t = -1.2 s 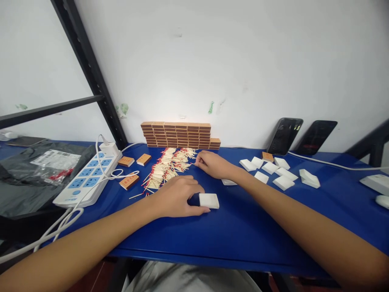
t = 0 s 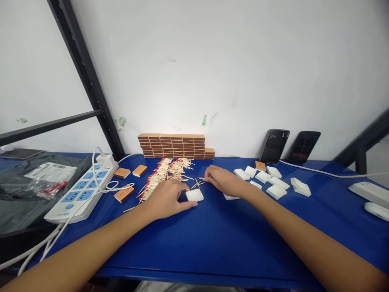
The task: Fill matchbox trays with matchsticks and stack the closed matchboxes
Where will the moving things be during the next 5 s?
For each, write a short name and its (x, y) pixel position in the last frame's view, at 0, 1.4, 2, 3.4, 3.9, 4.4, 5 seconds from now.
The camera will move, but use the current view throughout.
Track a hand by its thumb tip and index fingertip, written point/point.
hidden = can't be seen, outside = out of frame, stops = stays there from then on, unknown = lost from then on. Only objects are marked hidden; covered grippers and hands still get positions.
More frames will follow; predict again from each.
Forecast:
white matchbox tray: (194, 195) (198, 200) (198, 200) (194, 194) (197, 196) (194, 191) (199, 205)
left hand: (196, 204)/(188, 197) (199, 211)/(192, 199) (198, 210)/(191, 199) (195, 202)/(188, 191) (196, 205)/(191, 192) (194, 201)/(188, 188) (198, 217)/(193, 202)
right hand: (206, 178)/(208, 182) (202, 185)/(205, 182) (202, 187)/(204, 185) (203, 188)/(207, 187) (205, 187)/(208, 188) (200, 187)/(201, 189) (202, 181)/(200, 181)

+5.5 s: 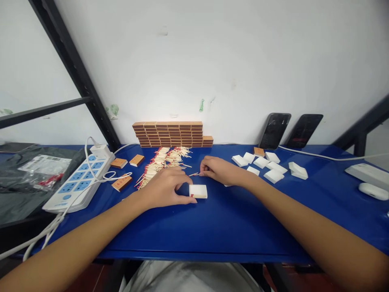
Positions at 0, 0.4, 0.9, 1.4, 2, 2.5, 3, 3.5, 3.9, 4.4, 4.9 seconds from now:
white matchbox tray: (198, 191) (199, 187) (201, 197) (192, 187) (197, 198) (191, 187) (192, 189) (193, 191) (185, 181) (184, 180) (182, 178)
red-tipped matchstick: (193, 174) (194, 175) (193, 175) (192, 183) hidden hidden hidden hidden hidden hidden hidden
left hand: (197, 203)/(192, 189) (197, 199)/(192, 184) (199, 209)/(193, 194) (193, 197)/(185, 187) (196, 209)/(189, 196) (191, 197)/(183, 187) (191, 199)/(184, 189) (193, 202)/(186, 190) (187, 191)/(179, 182) (185, 189)/(176, 181) (183, 186)/(174, 178)
right hand: (200, 173)/(203, 174) (198, 175)/(200, 177) (195, 175)/(195, 175) (195, 180)/(196, 182) (184, 168)/(186, 166) (196, 168)/(197, 170) (184, 170)/(187, 171) (188, 165)/(191, 165) (190, 164)/(193, 166) (187, 167)/(189, 168) (189, 168)/(191, 170)

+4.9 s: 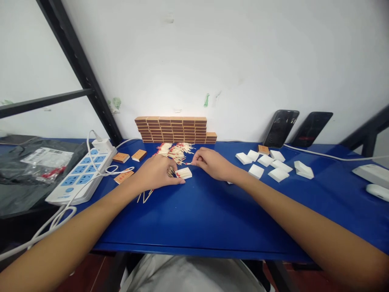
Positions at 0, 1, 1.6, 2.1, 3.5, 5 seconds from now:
red-tipped matchstick: (188, 164) (192, 168) (191, 172) hidden hidden hidden
left hand: (185, 182)/(176, 174) (186, 188)/(178, 180) (190, 177)/(186, 170) (178, 161)/(175, 164) (174, 156)/(173, 156) (191, 166)/(189, 166)
right hand: (191, 164)/(194, 166) (199, 165)/(201, 170) (199, 168)/(202, 173) (193, 172)/(195, 177) (187, 164)/(189, 167) (187, 170)/(192, 171)

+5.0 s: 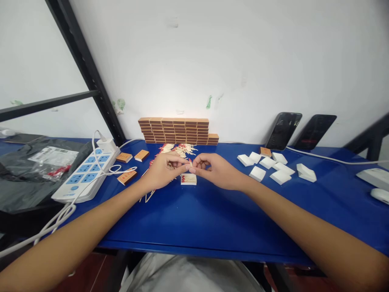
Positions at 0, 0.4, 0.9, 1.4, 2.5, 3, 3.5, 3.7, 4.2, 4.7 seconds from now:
white matchbox tray: (189, 179) (189, 179) (189, 179) (189, 179) (189, 181) (189, 181) (188, 181) (188, 181) (189, 183) (183, 187)
red-tipped matchstick: (190, 164) (190, 164) (190, 175) (189, 179) hidden hidden hidden hidden hidden hidden
red-tipped matchstick: hidden hidden (194, 164) (194, 164) (194, 163) (189, 176) hidden hidden hidden hidden
left hand: (193, 167)/(191, 167) (193, 166)/(191, 170) (186, 160)/(184, 165) (185, 160)/(184, 163) (187, 191)/(183, 180) (187, 191)/(181, 181) (186, 191)/(181, 182) (185, 191)/(180, 181) (185, 193)/(180, 184) (179, 194)/(175, 186)
right hand: (189, 171)/(194, 172) (189, 173)/(194, 174) (195, 179)/(197, 181) (194, 179)/(197, 180) (194, 164)/(198, 169) (194, 173)/(195, 177) (189, 170)/(190, 170) (192, 168)/(195, 170) (186, 170)/(184, 170) (185, 166)/(188, 169)

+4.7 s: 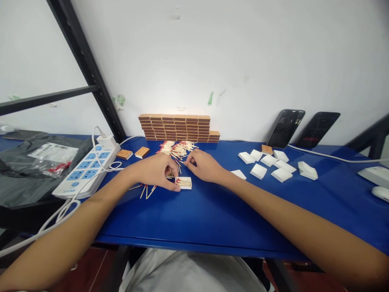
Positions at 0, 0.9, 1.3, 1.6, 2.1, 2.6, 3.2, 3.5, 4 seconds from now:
red-tipped matchstick: (184, 162) (188, 166) (192, 168) (187, 176) (188, 178) hidden hidden hidden hidden
red-tipped matchstick: hidden hidden (185, 162) (185, 162) (185, 162) (186, 162) (190, 170) (189, 178) (189, 178)
right hand: (186, 163)/(189, 166) (191, 168)/(196, 170) (196, 167)/(199, 170) (190, 177)/(192, 179) (193, 179)/(196, 180) (186, 161)/(190, 164) (194, 169)/(197, 171) (192, 176)/(194, 174) (192, 175)/(194, 175)

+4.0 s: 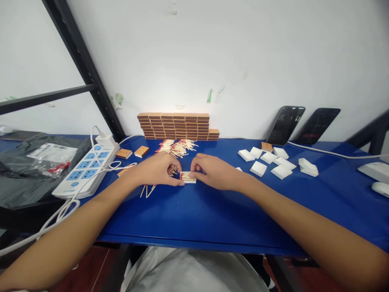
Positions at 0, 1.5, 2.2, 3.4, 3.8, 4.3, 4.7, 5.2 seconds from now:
red-tipped matchstick: hidden (200, 167) (198, 173) (194, 176) (195, 177) (194, 176) (193, 177) hidden
right hand: (191, 173)/(193, 174) (204, 168)/(207, 171) (204, 172)/(205, 174) (197, 172)/(192, 174) (203, 171)/(199, 168) (201, 173)/(198, 177) (198, 173)/(198, 174) (201, 172)/(201, 175)

